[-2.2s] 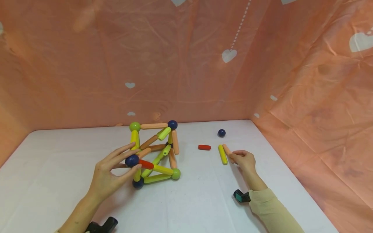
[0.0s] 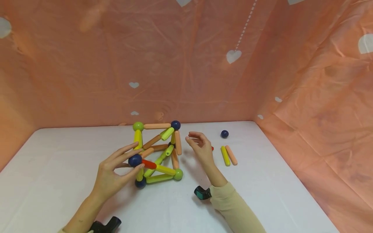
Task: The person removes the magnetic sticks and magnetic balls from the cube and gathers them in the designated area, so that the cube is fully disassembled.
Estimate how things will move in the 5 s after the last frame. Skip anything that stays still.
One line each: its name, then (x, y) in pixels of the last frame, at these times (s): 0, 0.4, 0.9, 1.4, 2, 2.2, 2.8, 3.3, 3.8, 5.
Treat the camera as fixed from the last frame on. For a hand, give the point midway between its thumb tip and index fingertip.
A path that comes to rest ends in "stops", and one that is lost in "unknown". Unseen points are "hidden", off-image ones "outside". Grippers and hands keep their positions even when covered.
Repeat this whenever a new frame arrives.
long peach magnetic stick: (178, 143) (178, 143) (178, 143) (181, 142) (194, 150) (199, 150) (224, 150) (236, 151) (237, 154) hidden
right hand: (186, 136) (179, 134) (175, 132) (176, 131) (188, 137) (194, 138) (219, 138) (232, 139) (232, 143) (224, 135)

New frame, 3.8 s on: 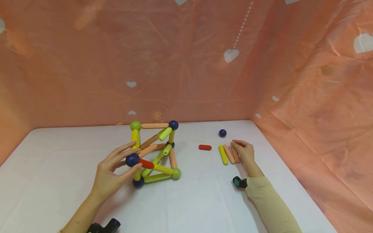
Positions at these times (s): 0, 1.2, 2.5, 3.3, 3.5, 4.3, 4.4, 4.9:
long peach magnetic stick: (148, 150) (148, 150) (148, 150) (150, 152) (151, 153) (153, 157) (154, 157) (169, 149)
right hand: (230, 142) (222, 134) (163, 147) (148, 155) (148, 155) (149, 158) (150, 158) (164, 152)

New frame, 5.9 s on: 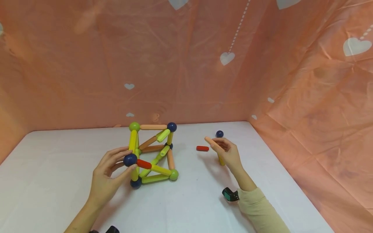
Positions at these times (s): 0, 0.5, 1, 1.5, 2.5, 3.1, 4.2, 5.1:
long peach magnetic stick: (214, 145) (231, 143) (239, 146) (240, 153) hidden (238, 155) stops
right hand: (209, 143) (226, 140) (235, 144) (237, 152) (226, 139) (207, 139) (178, 138) (159, 134)

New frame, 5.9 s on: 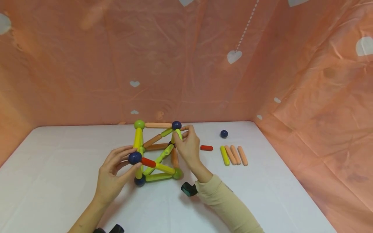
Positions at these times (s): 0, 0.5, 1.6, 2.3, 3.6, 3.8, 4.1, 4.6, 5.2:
short light green magnetic stick: (179, 135) (184, 134) (197, 143) (205, 150) hidden hidden hidden (205, 154) (205, 154)
right hand: (175, 131) (176, 129) (191, 142) (200, 149) (191, 145) (188, 144) (180, 144) (166, 146) (163, 148)

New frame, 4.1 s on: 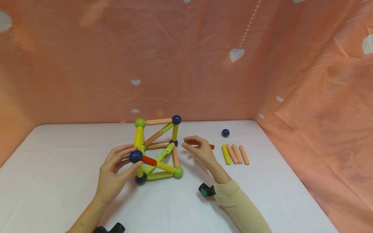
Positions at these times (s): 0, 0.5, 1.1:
right hand: (181, 142) (167, 145) (164, 147)

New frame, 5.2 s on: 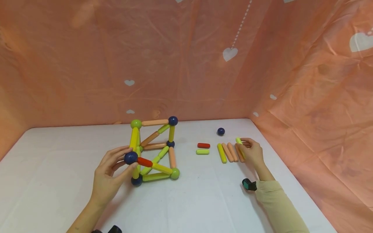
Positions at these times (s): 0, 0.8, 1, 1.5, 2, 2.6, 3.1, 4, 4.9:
long light green magnetic stick: (241, 144) (243, 153) stops
right hand: (237, 142) (242, 146) (243, 142) (225, 139) (201, 140) (173, 141) (150, 147) (127, 159) (135, 154)

